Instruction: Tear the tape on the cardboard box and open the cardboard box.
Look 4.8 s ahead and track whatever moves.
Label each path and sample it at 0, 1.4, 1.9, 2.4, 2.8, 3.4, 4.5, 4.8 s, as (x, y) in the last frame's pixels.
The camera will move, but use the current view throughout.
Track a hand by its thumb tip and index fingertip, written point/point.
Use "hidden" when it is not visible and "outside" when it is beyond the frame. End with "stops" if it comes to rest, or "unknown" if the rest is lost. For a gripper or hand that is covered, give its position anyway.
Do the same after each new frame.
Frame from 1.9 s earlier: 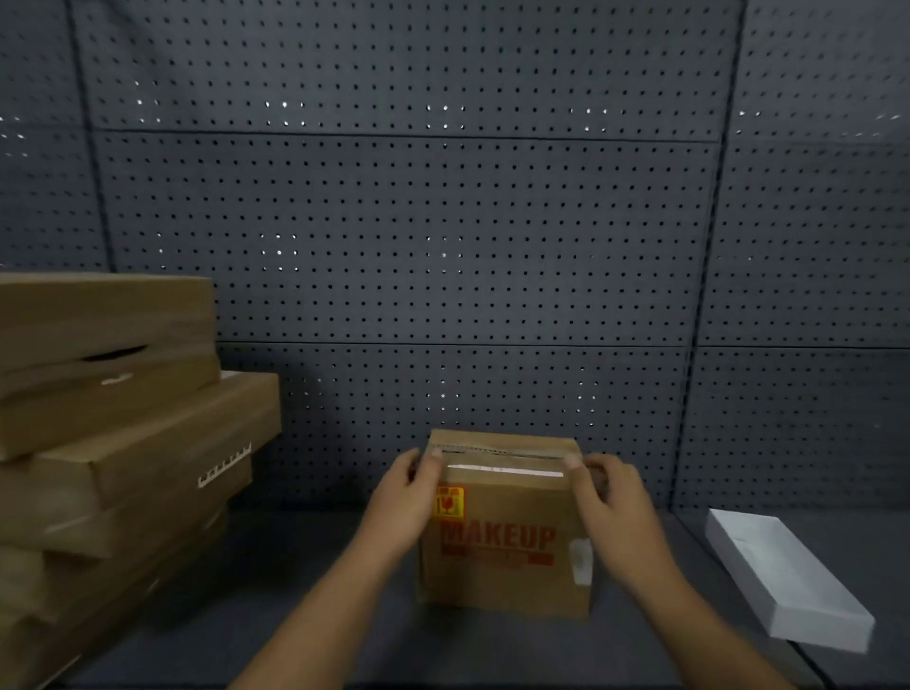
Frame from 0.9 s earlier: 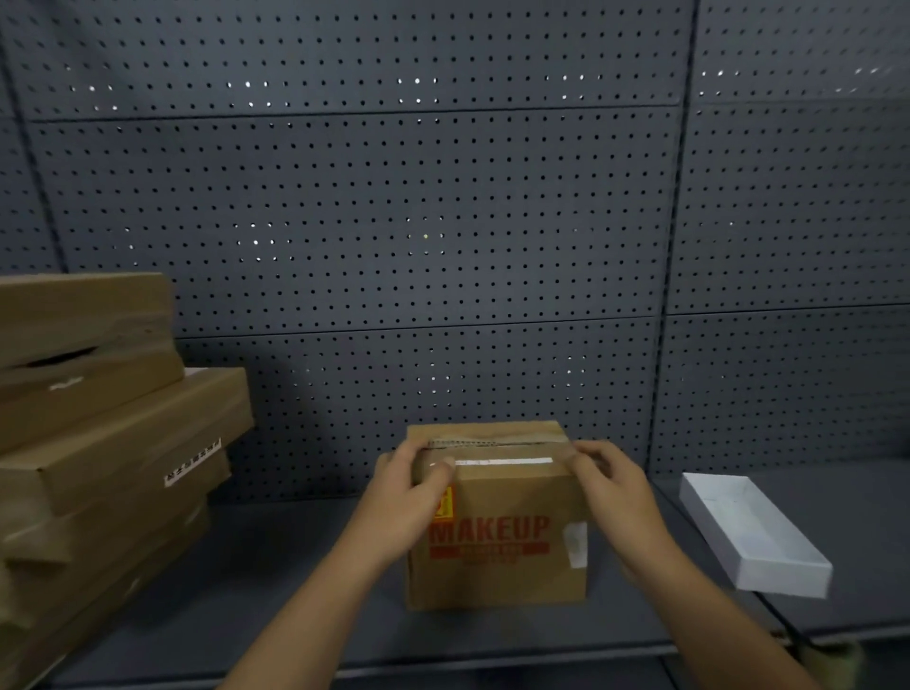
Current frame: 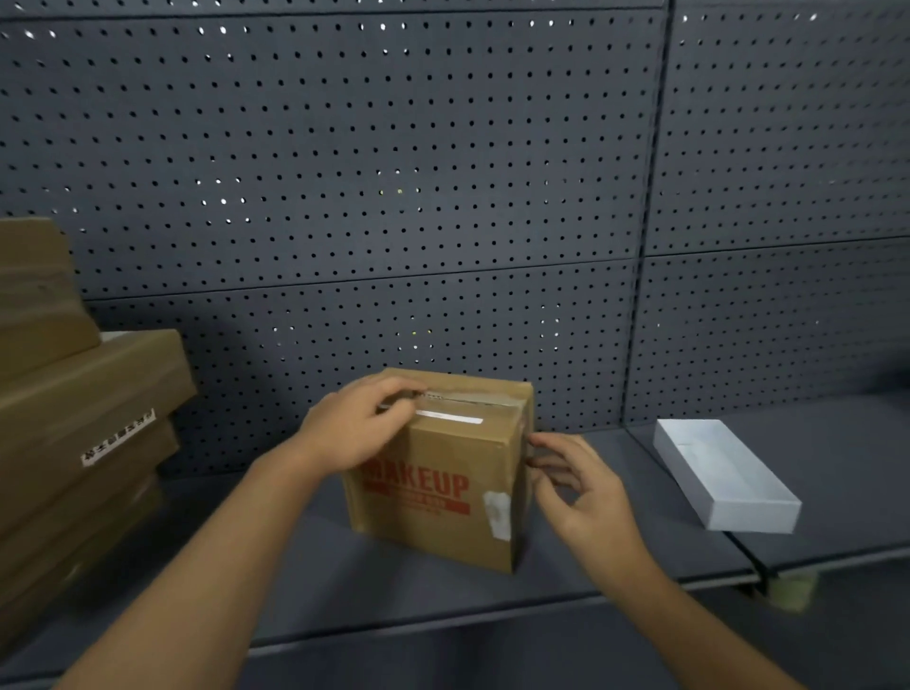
brown cardboard box printed MAKEUP: (439, 471) (435, 478) (433, 489) (467, 456) (484, 471) stops
long strip of clear tape: (462, 396) (456, 404) (431, 402) hidden hidden hidden hidden hidden
left hand: (416, 398)/(430, 384) (405, 398)/(426, 386) (501, 494)/(480, 414) (427, 367)/(433, 350) (414, 360)/(445, 365) (417, 358)/(443, 367) (421, 359)/(448, 361) (433, 362)/(444, 311)
right hand: (535, 474)/(527, 440) (514, 465)/(516, 468) (516, 456)/(518, 415) (493, 401)/(486, 375) (467, 404)/(468, 383) (474, 388)/(471, 386) (487, 361)/(482, 369) (486, 350)/(483, 360)

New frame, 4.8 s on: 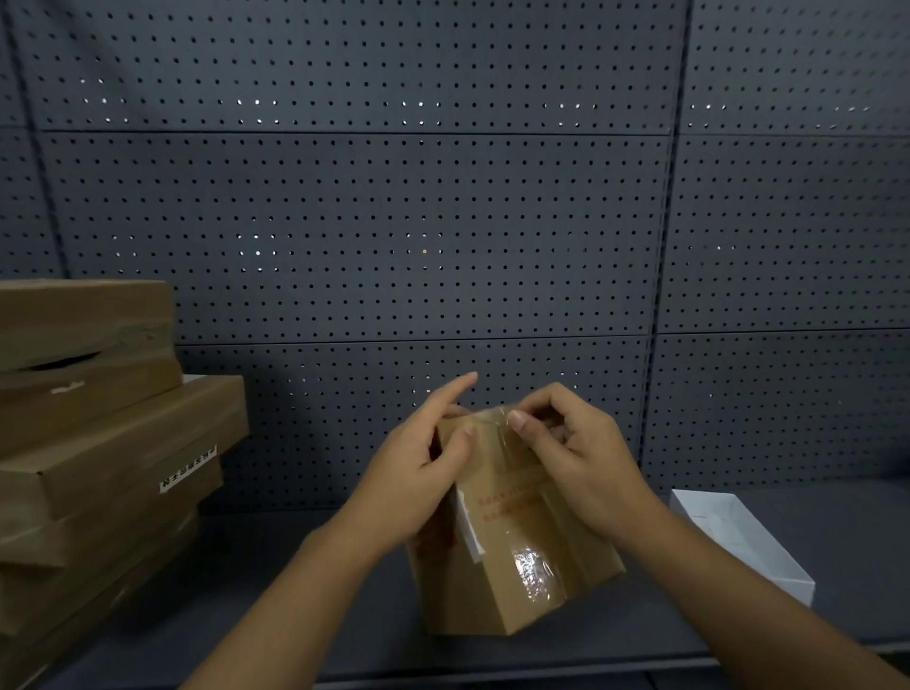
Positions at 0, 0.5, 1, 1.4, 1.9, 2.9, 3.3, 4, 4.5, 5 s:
brown cardboard box printed MAKEUP: (512, 525) (515, 531) (518, 533) (517, 541) (436, 562) (473, 545) stops
small scrap of clear tape: (503, 418) (519, 416) (517, 399) (508, 389) (511, 441) (447, 452) (444, 451) (444, 453) (438, 434) (389, 408)
long strip of clear tape: hidden hidden hidden hidden hidden (490, 463) (481, 468) (488, 470) (475, 467) (465, 467)
left hand: (471, 421)/(482, 378) (515, 417)/(514, 416) (513, 396)/(510, 399) (511, 394)/(510, 400) (509, 450)/(512, 460) (417, 415)/(441, 425) (457, 456)/(460, 470) (474, 463)/(455, 469) (434, 437)/(435, 455) (409, 410)/(423, 426)
right hand: (516, 414)/(514, 422) (564, 412)/(547, 397) (557, 423)/(533, 417) (512, 434)/(519, 412) (480, 525)/(504, 486) (543, 467)/(506, 460) (515, 463)/(514, 477) (509, 466)/(511, 481) (507, 465)/(503, 474) (507, 465)/(505, 477)

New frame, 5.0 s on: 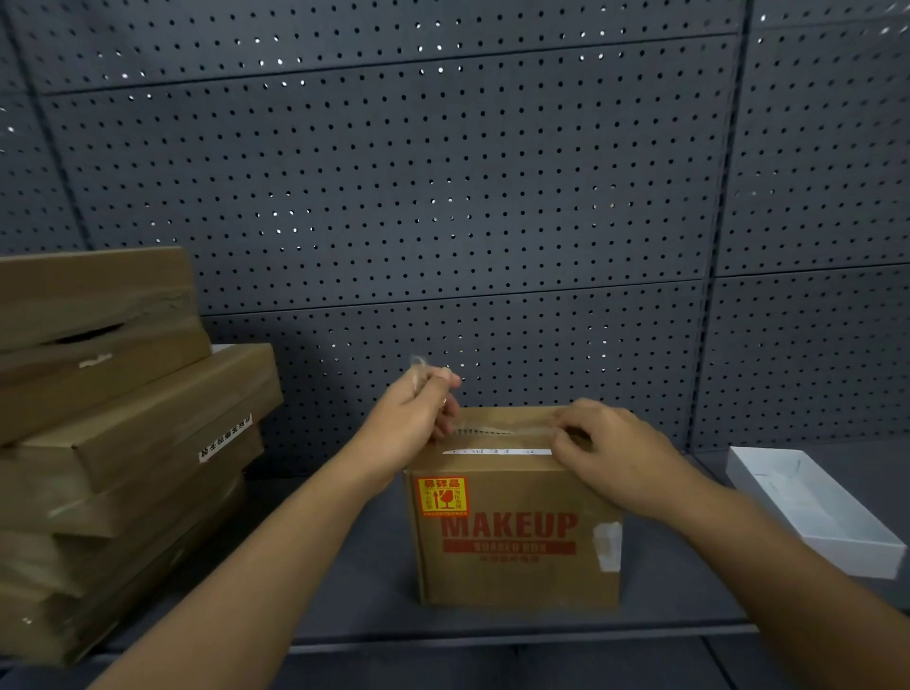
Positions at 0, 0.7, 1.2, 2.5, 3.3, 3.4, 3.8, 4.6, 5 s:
brown cardboard box printed MAKEUP: (516, 512) (545, 486) (536, 489) (590, 506) (583, 503) (586, 501) stops
small scrap of clear tape: (422, 370) (434, 429) hidden (630, 401) (731, 360) (767, 404) hidden hidden hidden
long strip of clear tape: (506, 430) (541, 403) hidden hidden hidden hidden hidden hidden hidden
left hand: (444, 372)/(459, 388) (459, 429)/(470, 403) (540, 391)/(539, 368) (579, 402)/(589, 368) (631, 443)/(608, 391) (633, 439)/(615, 391) (635, 438)/(616, 394) (602, 402)/(612, 394) (605, 403)/(613, 394)
right hand: (553, 426)/(550, 438) (617, 407)/(595, 402) (610, 435)/(573, 468) (634, 387)/(637, 393) (751, 351)/(736, 355) (794, 399)/(771, 400) (813, 491)/(804, 494) (806, 486)/(804, 484) (797, 495)/(804, 494)

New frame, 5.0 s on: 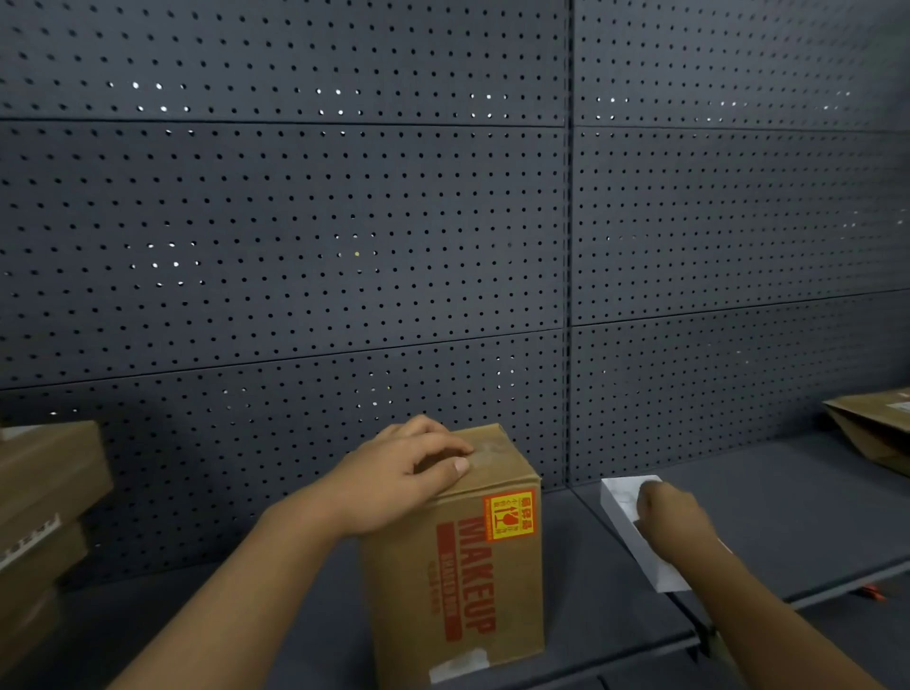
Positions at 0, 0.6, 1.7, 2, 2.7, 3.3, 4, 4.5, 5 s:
small scrap of clear tape: hidden hidden hidden hidden (636, 480) (637, 522) (644, 530) (649, 536) hidden
left hand: (466, 460)/(478, 448) (465, 460)/(462, 455) (464, 459)/(462, 454) (466, 459)/(462, 454) (467, 460)/(462, 454) (467, 459)/(464, 454) (466, 458)/(461, 455) (463, 457)/(461, 453) (460, 460)/(455, 429)
right hand: (651, 519)/(654, 518) (642, 493)/(655, 505) (632, 507)/(634, 515) (635, 509)/(643, 507) (659, 501)/(646, 509) (663, 513)/(639, 515) (653, 500)/(641, 492) (647, 497)/(637, 488) (535, 422)/(522, 422)

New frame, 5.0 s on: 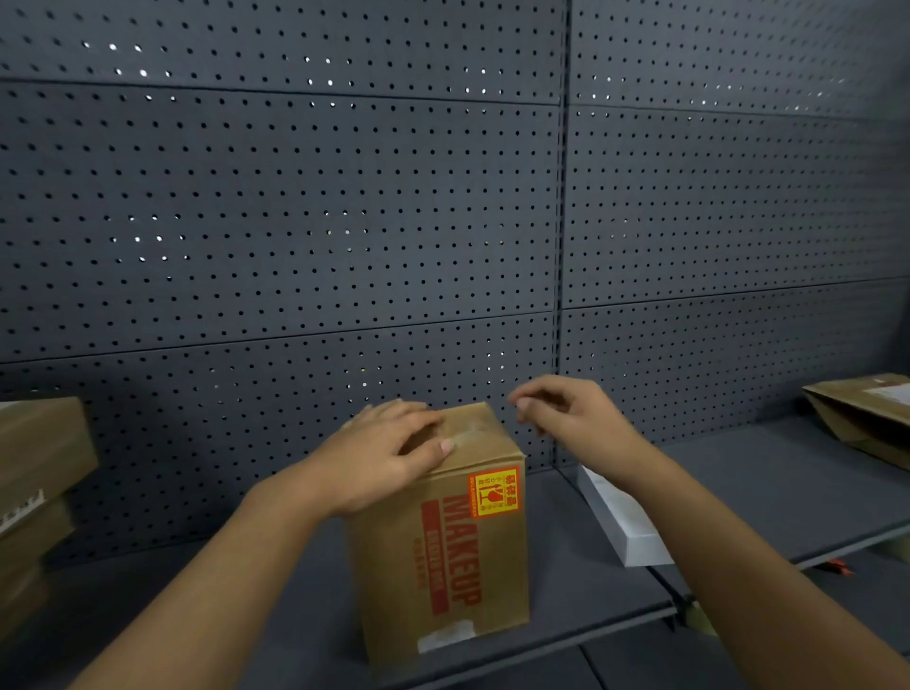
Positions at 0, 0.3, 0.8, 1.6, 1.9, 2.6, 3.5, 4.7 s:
brown cardboard box printed MAKEUP: (438, 538) (436, 541) (415, 541) (417, 535) (422, 533) (420, 538) (423, 538) (398, 534)
long strip of clear tape: hidden hidden (444, 471) (449, 467) (455, 469) (447, 480) (441, 476) (497, 436)
left hand: (450, 438)/(445, 409) (450, 456)/(433, 403) (430, 491)/(412, 418) (425, 484)/(416, 418) (434, 493)/(420, 408) (432, 496)/(425, 415) (430, 489)/(422, 414) (392, 478)/(397, 409)
right hand: (525, 402)/(511, 402) (471, 419)/(465, 416) (462, 448)/(455, 436) (453, 437)/(455, 444) (473, 478)/(471, 465) (458, 461)/(464, 471) (424, 464)/(477, 458) (512, 428)/(502, 408)

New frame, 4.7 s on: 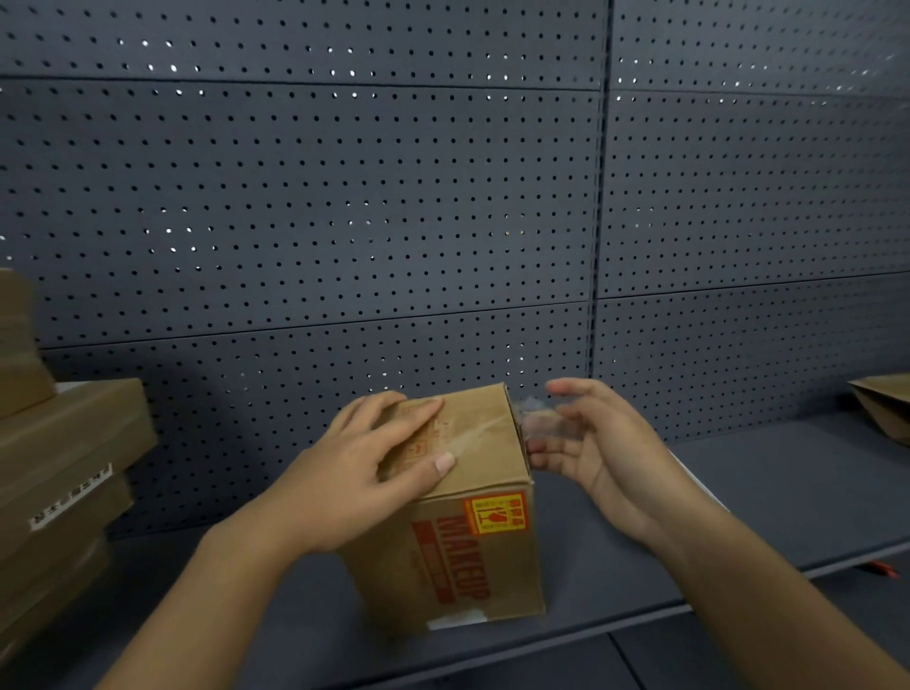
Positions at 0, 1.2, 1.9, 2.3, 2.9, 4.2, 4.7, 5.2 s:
brown cardboard box printed MAKEUP: (448, 512) (468, 533) (477, 538) (480, 536) (486, 536) (481, 538) stops
long strip of clear tape: (540, 421) (403, 415) (409, 447) (451, 435) (481, 435) (640, 405) (640, 406) (687, 406)
left hand: (443, 457)/(442, 393) (403, 407)/(416, 430) (388, 436)/(401, 425) (390, 436)/(404, 425) (428, 439)/(426, 432) (422, 450)/(455, 439) (553, 445)/(498, 422) (539, 447)/(560, 429)
right hand: (556, 413)/(546, 393) (417, 412)/(403, 399) (421, 423)/(417, 421) (480, 415)/(475, 411) (518, 420)/(510, 403) (732, 393)/(728, 368) (739, 390)/(735, 371) (792, 388)/(795, 366)

